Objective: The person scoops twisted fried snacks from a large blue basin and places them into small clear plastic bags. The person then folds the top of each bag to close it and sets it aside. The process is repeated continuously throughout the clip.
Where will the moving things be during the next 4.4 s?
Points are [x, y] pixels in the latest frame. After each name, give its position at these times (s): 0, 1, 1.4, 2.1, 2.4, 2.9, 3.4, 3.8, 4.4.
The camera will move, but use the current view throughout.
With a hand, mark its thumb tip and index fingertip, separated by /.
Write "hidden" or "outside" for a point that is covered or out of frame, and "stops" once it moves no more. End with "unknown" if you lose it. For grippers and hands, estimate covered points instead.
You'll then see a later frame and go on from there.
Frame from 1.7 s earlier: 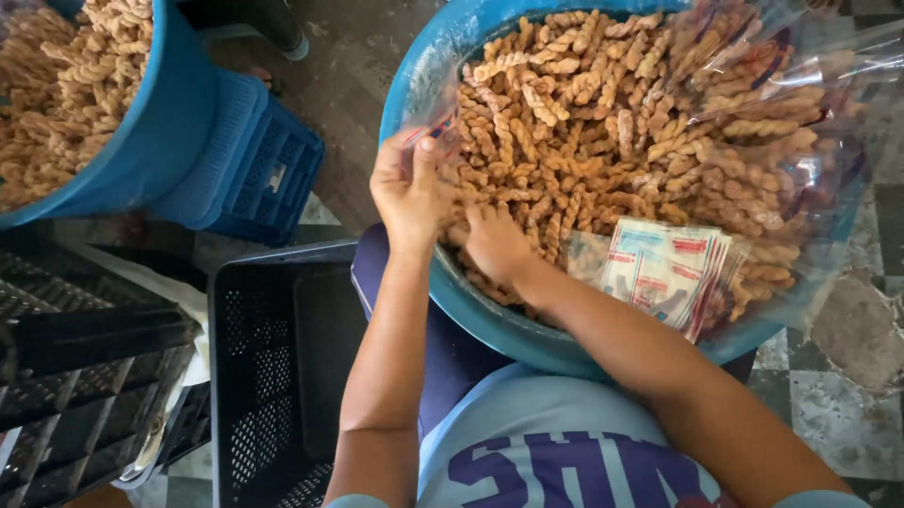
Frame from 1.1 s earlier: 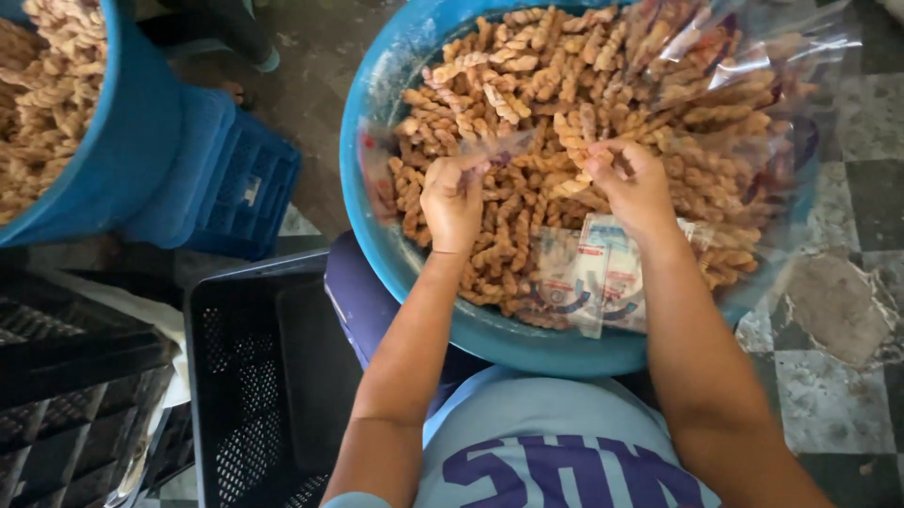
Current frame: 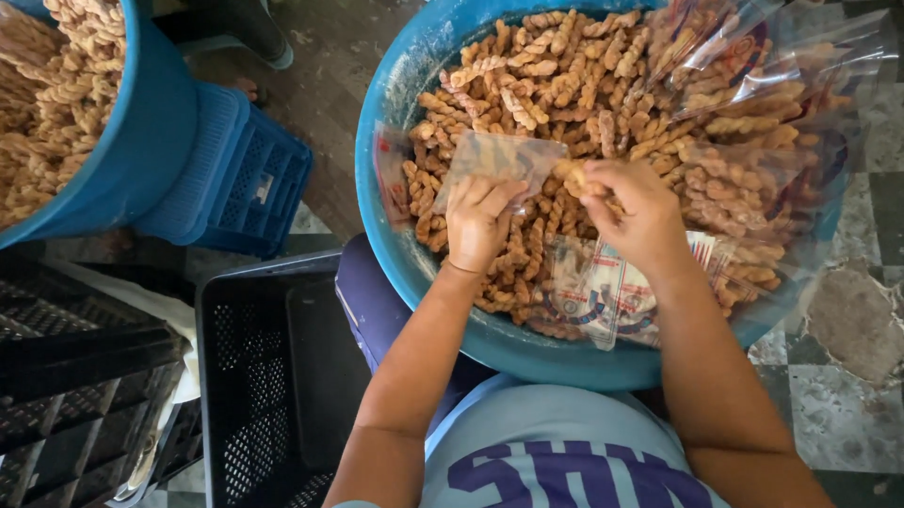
clear printed plastic bag: [497, 168] [498, 167] [518, 175] [523, 174] [535, 198] [546, 206] [545, 213] [535, 207] [512, 128]
small bunch of twisted snacks: [573, 175] [581, 182] [588, 181] [580, 194] [573, 176] [586, 183] [562, 178] [543, 174] [516, 168]
left hand: [524, 191]/[523, 185] [517, 193]/[527, 194] [518, 188]/[520, 177] [535, 196]/[538, 190] [528, 200]/[540, 199] [541, 205]/[549, 199] [539, 200]/[547, 190] [559, 180]/[567, 174] [510, 185]/[516, 169]
right hand: [582, 193]/[582, 180] [589, 206]/[594, 188] [595, 200]/[601, 184] [577, 211]/[577, 194] [583, 197]/[575, 176] [589, 177]/[600, 164] [567, 190]/[580, 172] [538, 216]/[548, 203] [559, 138]/[575, 172]

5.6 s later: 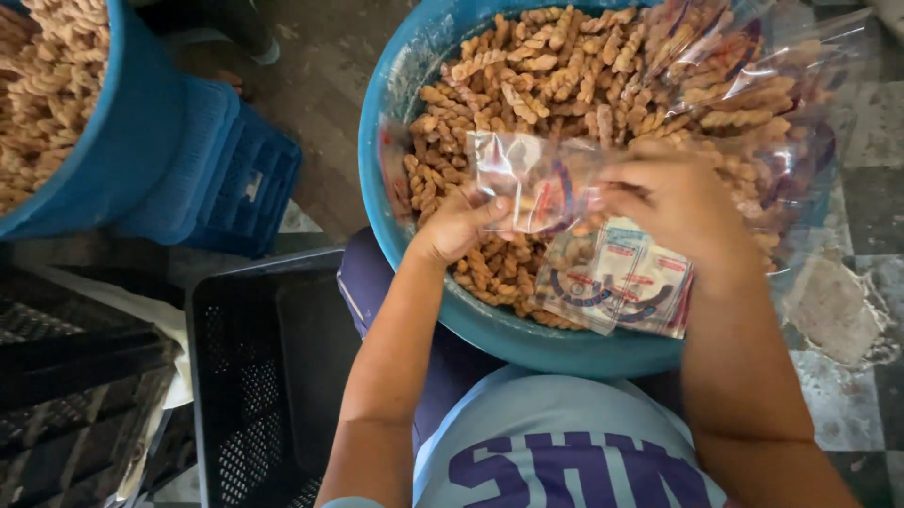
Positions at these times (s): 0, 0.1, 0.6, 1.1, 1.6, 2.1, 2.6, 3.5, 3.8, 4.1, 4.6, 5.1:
clear printed plastic bag: [534, 181] [533, 183] [532, 177] [536, 196] [514, 165] [480, 140] [495, 149] [477, 143] [520, 161] [518, 182] [506, 170] [517, 181]
twisted fried snack: hidden hidden [651, 162] [545, 175] hidden hidden hidden hidden hidden hidden hidden hidden
small bunch of twisted snacks: hidden hidden hidden hidden hidden hidden hidden hidden [617, 139] [583, 177] [594, 186] [617, 190]
left hand: [508, 203]/[517, 194] [513, 209]/[530, 175] [504, 207]/[529, 182] [520, 209]/[526, 191] [492, 162]/[495, 168] [454, 148]/[464, 149] [467, 155]/[474, 155] [451, 159]/[458, 156] [481, 169]/[503, 159] [487, 152]/[509, 168] [450, 143]/[497, 153] [485, 175]/[507, 153]
right hand: [601, 194]/[594, 182] [580, 202]/[564, 162] [680, 155]/[695, 139] [584, 203]/[571, 177] [606, 139]/[610, 126] [585, 167]/[590, 167] [572, 162]/[563, 160] [549, 134]/[541, 124] [634, 119]/[628, 105] [583, 138]/[581, 124] [576, 172]/[582, 146] [630, 134]/[623, 134]

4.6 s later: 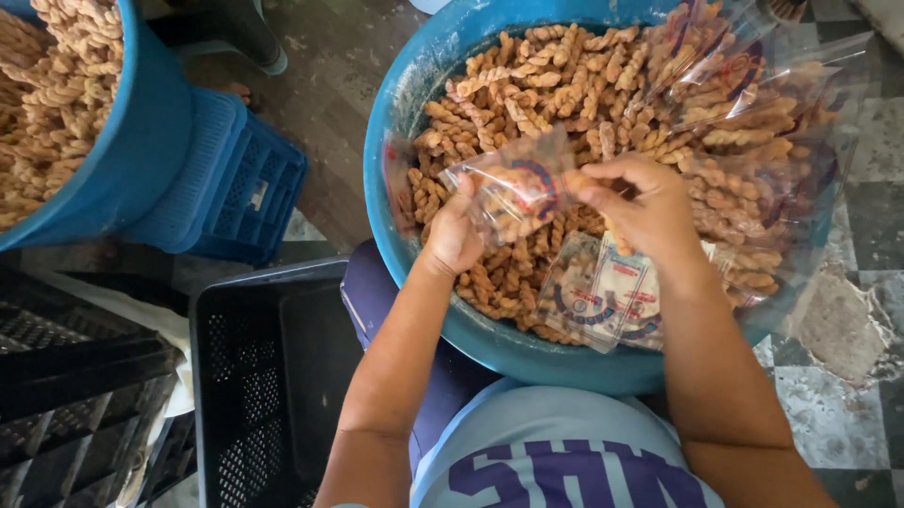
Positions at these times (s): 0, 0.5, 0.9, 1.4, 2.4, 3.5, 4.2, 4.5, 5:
clear printed plastic bag: [513, 186] [523, 197] [529, 194] [516, 194] outside [661, 16] stops
clear printed plastic bag: hidden hidden hidden hidden [603, 282] [603, 282] [574, 245] [556, 264] [633, 222]
small bunch of twisted snacks: [600, 205] [623, 210] [606, 164] [523, 179] hidden hidden hidden hidden hidden
left hand: [457, 160]/[503, 170] [491, 192]/[513, 169] [498, 176]/[509, 169] [504, 196]/[505, 185] [474, 173]/[466, 155] [537, 202]/[523, 178] [560, 214]/[564, 209] [544, 225]/[536, 232] [565, 260]/[554, 206]
right hand: [582, 190]/[588, 165] [637, 155]/[630, 156] [642, 150]/[671, 151] [563, 183]/[552, 182] [662, 35]/outside [670, 241]/[666, 241] [591, 220]/[579, 212] [585, 242]/[586, 224] [670, 213]/[675, 217]

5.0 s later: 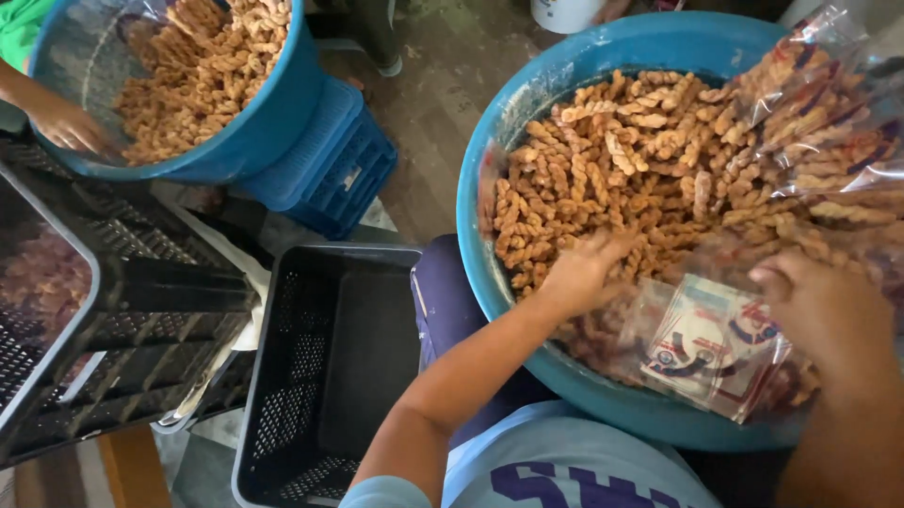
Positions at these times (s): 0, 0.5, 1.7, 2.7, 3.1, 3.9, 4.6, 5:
clear printed plastic bag: [720, 268] [632, 287] [598, 197] [567, 190] [567, 185] [560, 179] [604, 175] [628, 175]
left hand: [638, 292]/[640, 237] [621, 262]/[592, 271] [573, 185]/[567, 180] [542, 185]/[550, 187] [564, 190]/[560, 191] [544, 175]/[541, 176] [589, 200]/[584, 196] [607, 211]/[610, 202]
right hand: [763, 267]/[767, 273] [677, 250]/[662, 252] [532, 317]/[523, 281] [539, 270]/[538, 264] [564, 265]/[563, 260] [559, 274]/[550, 275] [759, 187]/[784, 176] [720, 204]/[742, 195]

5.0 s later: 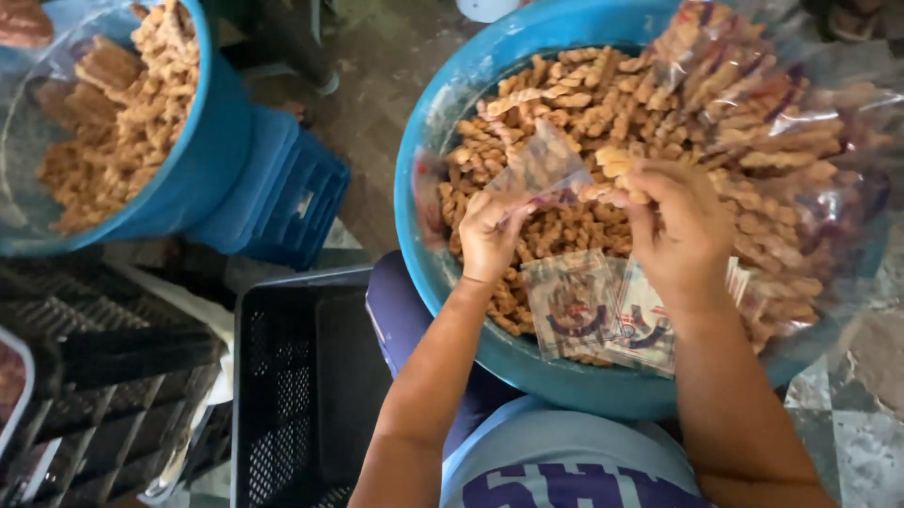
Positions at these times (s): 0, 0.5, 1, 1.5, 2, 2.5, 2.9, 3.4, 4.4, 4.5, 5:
clear printed plastic bag: [540, 169] [539, 172] [544, 216] [539, 195] [554, 219] [554, 203] [540, 217] [539, 221] [512, 163] [496, 146] [479, 141]
small bunch of twisted snacks: [614, 178] [598, 188] [599, 187] [597, 188] [585, 197] [609, 196] [574, 198] [556, 188] [526, 170] [505, 164] hidden
left hand: [530, 208]/[530, 198] [524, 202]/[540, 210] [514, 208]/[544, 205] [540, 211]/[543, 214] [540, 210]/[548, 199] [542, 212]/[549, 208] [539, 218]/[544, 204] [537, 217]/[546, 206] [513, 197]/[513, 189] [495, 190]/[494, 176] [461, 193]/[478, 182]
right hand: [618, 189]/[635, 177] [610, 203]/[615, 196] [613, 196]/[615, 188] [603, 194]/[612, 181] [588, 200]/[590, 193] [603, 196]/[622, 176] [561, 207]/[583, 189] [557, 212]/[550, 213] [596, 159]/[589, 144] [598, 151]/[603, 130] [532, 183]/[527, 169]

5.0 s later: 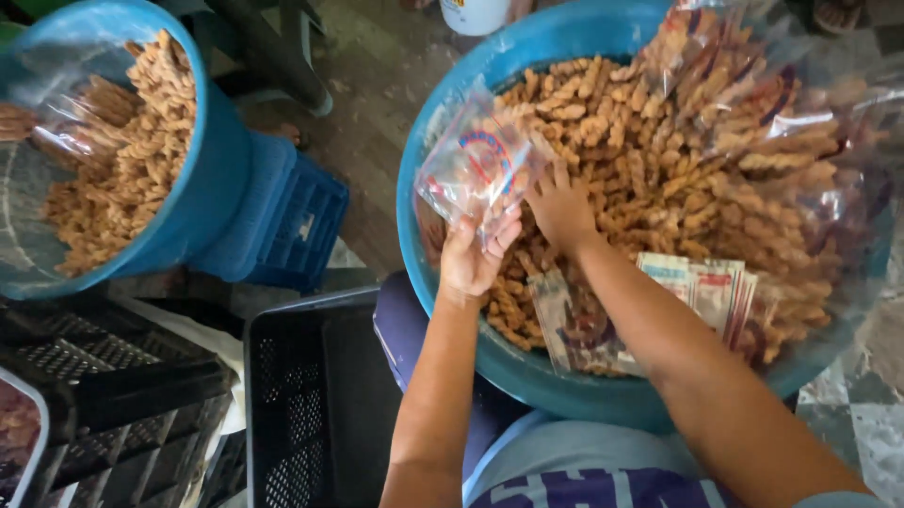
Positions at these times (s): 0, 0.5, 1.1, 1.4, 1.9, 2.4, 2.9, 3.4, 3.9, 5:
clear printed plastic bag: [480, 162] [472, 168] [477, 167] [488, 168] [518, 173] [539, 213] [533, 208] [496, 192] [514, 187] [551, 221]
small bunch of twisted snacks: hidden hidden hidden hidden [664, 131] [575, 199] [539, 202] [495, 187] [511, 180] [545, 221]
left hand: [465, 215]/[482, 202] [457, 212]/[481, 187] [472, 212]/[481, 194] [483, 210]/[489, 196] [502, 217]/[516, 195] [533, 237]/[536, 217] [531, 234]/[532, 220] [490, 226]/[491, 213] [506, 230]/[507, 211] [509, 208]/[546, 190]
right hand: [534, 197]/[528, 183] [543, 213]/[546, 189] [549, 164]/[560, 139] [560, 168]/[573, 150] [685, 142]/[704, 120] [581, 202]/[573, 182] [579, 184]/[569, 174] [503, 132]/[456, 171] [578, 163]/[584, 159] [671, 185]/[674, 159]

